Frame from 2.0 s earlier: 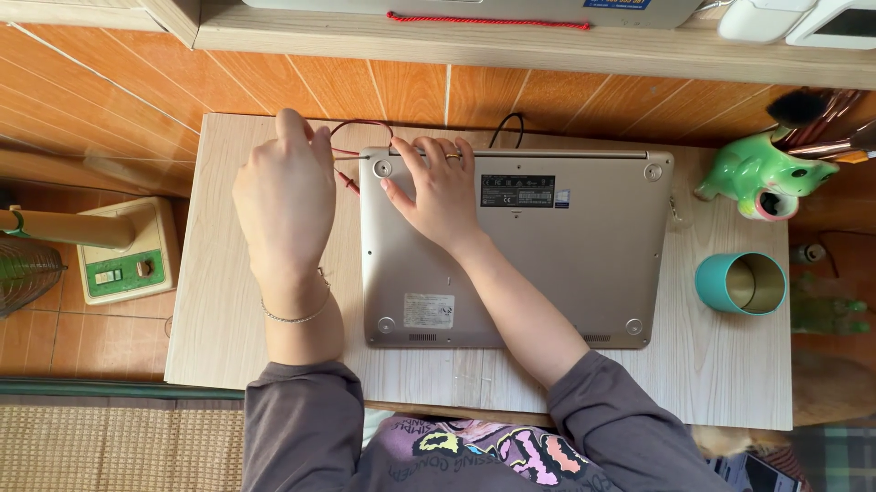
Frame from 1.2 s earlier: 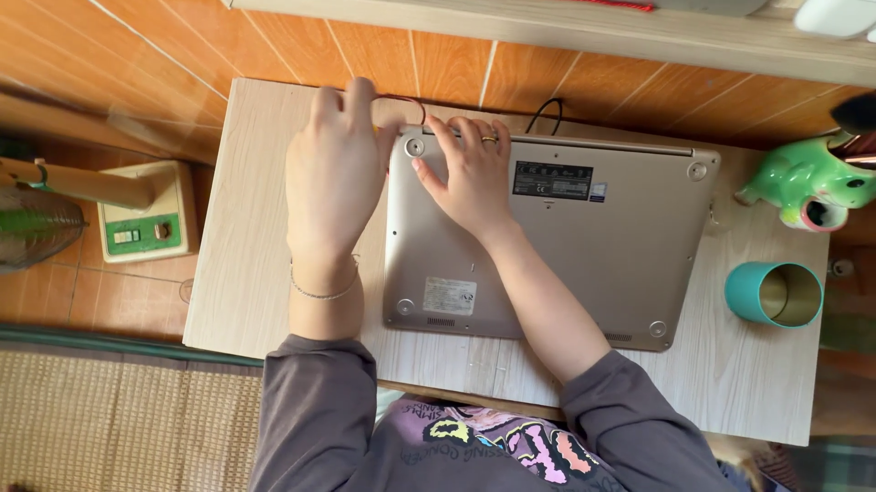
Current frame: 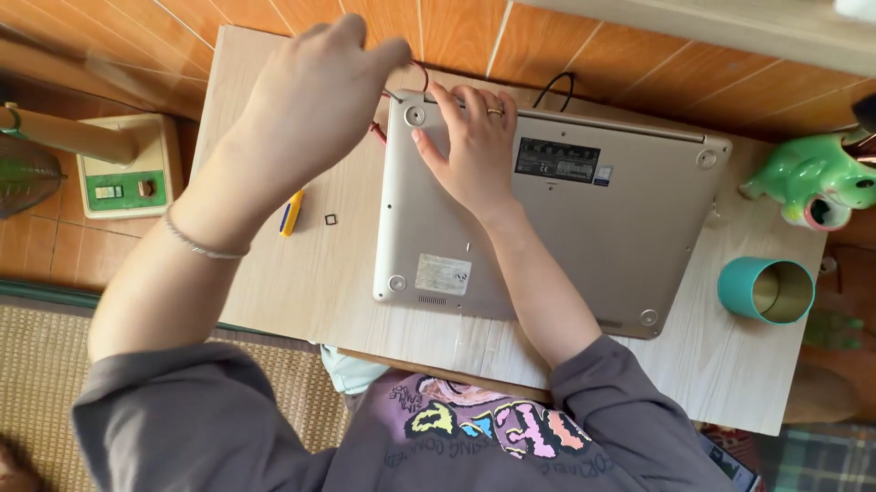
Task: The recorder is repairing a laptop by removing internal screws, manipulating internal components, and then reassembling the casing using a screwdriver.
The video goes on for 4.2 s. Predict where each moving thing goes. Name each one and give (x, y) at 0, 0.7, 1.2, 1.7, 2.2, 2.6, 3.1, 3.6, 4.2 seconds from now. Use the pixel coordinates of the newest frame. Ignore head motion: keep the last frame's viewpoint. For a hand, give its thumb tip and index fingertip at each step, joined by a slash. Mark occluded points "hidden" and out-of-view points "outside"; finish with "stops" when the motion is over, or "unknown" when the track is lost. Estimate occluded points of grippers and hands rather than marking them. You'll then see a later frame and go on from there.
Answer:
yellow and red screwdriver: (385, 93) hidden hidden hidden (397, 78) (387, 80) hidden hidden (337, 151)
left hand: (371, 86)/(381, 67) (395, 93)/(392, 74) (378, 86)/(388, 77) (381, 84)/(377, 65) (370, 74)/(393, 66) (359, 71)/(384, 57) (392, 73)/(365, 72) (366, 127)/(364, 125) (296, 112)/(336, 112)
right hand: (417, 132)/(434, 85) (417, 129)/(433, 83) (417, 127)/(434, 81) (419, 125)/(437, 79) (422, 122)/(440, 77) (418, 126)/(436, 82) (414, 130)/(431, 85) (412, 130)/(420, 78) (417, 134)/(400, 97)

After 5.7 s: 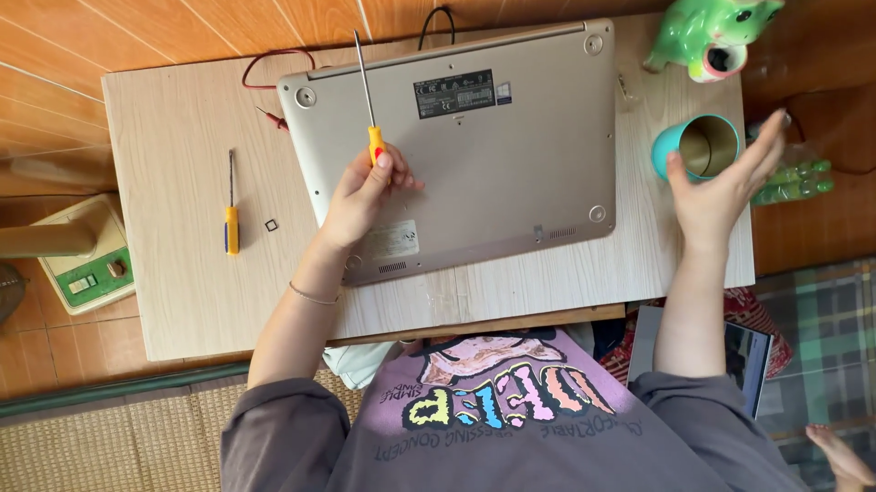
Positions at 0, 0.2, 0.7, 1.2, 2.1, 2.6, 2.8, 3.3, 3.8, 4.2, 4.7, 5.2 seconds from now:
yellow and red screwdriver: (375, 134) (373, 118) (363, 114) (405, 159) (425, 178) (419, 171) (395, 156) (413, 161) (396, 152) (375, 142) (371, 136) (368, 135)
small clear plastic screw container: (627, 90) (627, 90) (657, 77) (491, 124) (480, 128) (479, 128) (480, 128) (478, 127) (478, 129) (500, 112) (653, 83) (635, 83)
left hand: (383, 152)/(397, 172) (385, 136)/(398, 156) (380, 130)/(393, 126) (404, 172)/(383, 158) (430, 186)/(410, 177) (420, 182)/(403, 171) (386, 163)/(379, 154) (406, 161)/(397, 156) (382, 154)/(378, 148) (352, 137)/(361, 134) (347, 133)/(358, 130) (343, 130)/(355, 128)
right hand: (667, 163)/(769, 120) (630, 119)/(678, 63) (635, 100)/(660, 62) (490, 142)/(490, 108) (480, 149)/(481, 117) (481, 148)/(480, 118) (481, 147)/(481, 118) (481, 145)/(480, 115) (479, 146)/(480, 118) (501, 131)/(506, 100) (640, 93)/(660, 69) (634, 102)/(657, 68)

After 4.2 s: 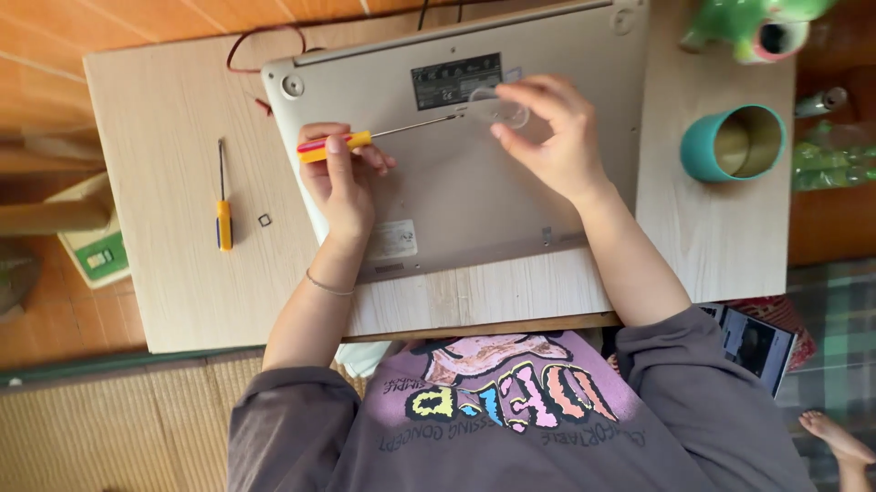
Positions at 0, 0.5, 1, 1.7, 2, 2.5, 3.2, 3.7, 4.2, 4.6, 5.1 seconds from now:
silver laptop: (463, 142) (463, 142) (463, 142) (449, 142) (448, 132) (441, 129) (436, 130) stops
yellow and red screwdriver: (360, 139) (355, 134) (352, 132) (397, 78) outside outside outside outside outside outside outside
small clear plastic screw container: (498, 108) (680, 65) (660, 64) hidden hidden hidden hidden hidden hidden hidden hidden
left hand: (333, 136)/(345, 131) (327, 132)/(342, 127) (324, 128)/(338, 125) (367, 65)/(384, 64) outside outside outside outside outside outside outside
right hand: (501, 126)/(507, 92) (666, 76)/(692, 49) (659, 86)/(689, 47) (603, 11)/outside (602, 8)/outside (601, 7)/outside (598, 8)/(589, 9) outside/(607, 9) outside outside outside

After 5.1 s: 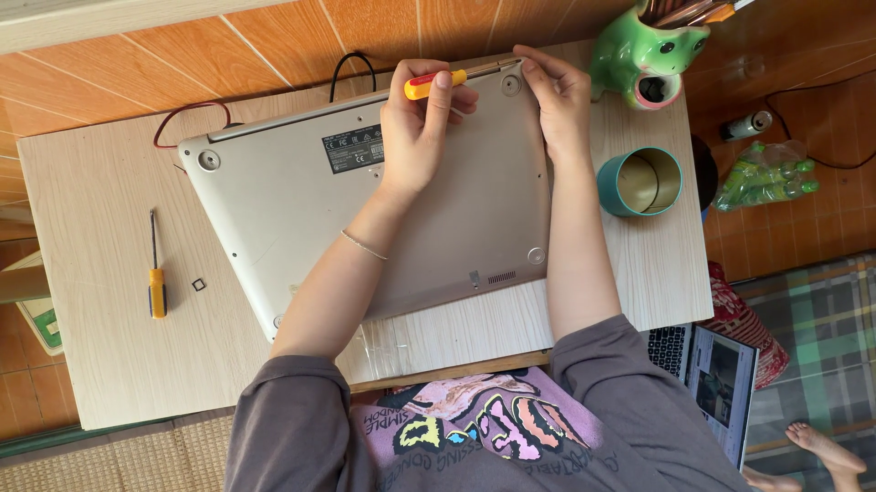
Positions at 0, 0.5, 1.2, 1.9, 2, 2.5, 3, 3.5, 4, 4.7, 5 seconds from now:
silver laptop: (376, 195) (371, 200) (364, 194) (374, 213) stops
yellow and red screwdriver: (457, 78) (445, 69) (513, 12) (541, 94) (550, 100) (637, 84) outside (600, 19) (603, 15) (587, 20) (585, 25)
left hand: (443, 74)/(446, 73) (434, 70)/(434, 62) (530, 13)/outside (553, 107)/(531, 72) (553, 138)/(535, 92) (485, 249)/(495, 214) (482, 247)/(490, 228) stops
right hand: (526, 62)/(519, 48) (530, 72)/(504, 58) (496, 77)/(488, 69) (518, 101)/(534, 53) (521, 89)/(536, 61) (666, 56)/(701, 20) (626, 15)/(633, 0) (601, 26)/outside (606, 22)/(613, 0) (597, 28)/(597, 6) (599, 26)/outside

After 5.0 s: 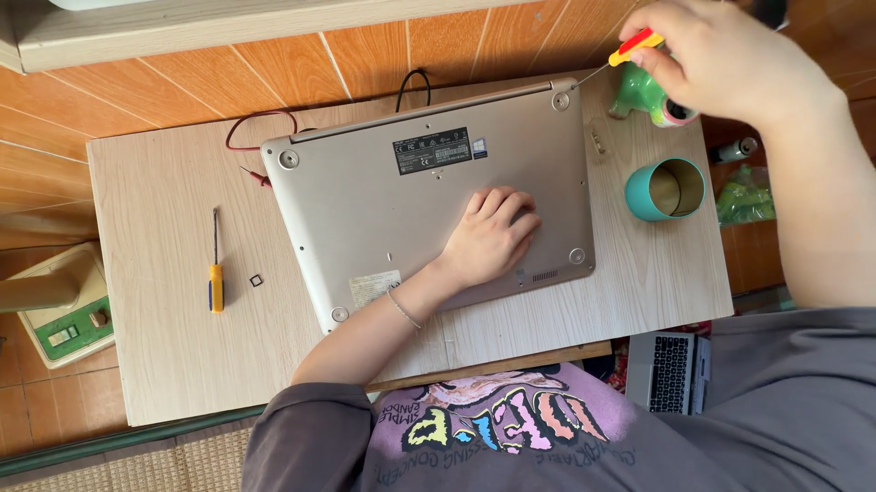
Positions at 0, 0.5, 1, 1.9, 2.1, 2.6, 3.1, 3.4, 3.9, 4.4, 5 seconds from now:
right hand: (633, 55)/(638, 37) (638, 37)/(649, 29) (615, 31)/(649, 24) (631, 14)/(657, 30) (633, 33)/(646, 25) (612, 42)/(648, 35) (625, 34)/(644, 22) (613, 36)/(656, 31) (641, 27)/(656, 26) (630, 21)/(636, 22) (631, 28)/(657, 40)

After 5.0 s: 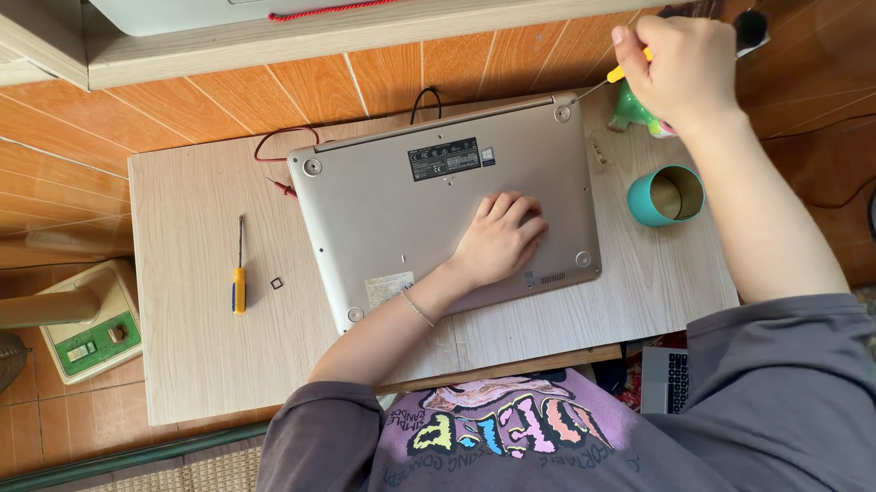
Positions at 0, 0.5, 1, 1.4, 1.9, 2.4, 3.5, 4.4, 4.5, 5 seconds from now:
yellow and red screwdriver: (617, 74) (618, 61) (616, 63) (617, 68) (616, 63) (610, 66) (613, 60) (611, 63) (610, 67) (637, 62)
right hand: (627, 44)/(652, 55) (632, 41)/(646, 40) (630, 43)/(649, 34) (604, 51)/(644, 49) (622, 59)/(640, 44) (620, 48)/(647, 48) (623, 56)/(660, 41) (611, 56)/(652, 41) (615, 62)/(656, 46) (658, 57)/(697, 86)

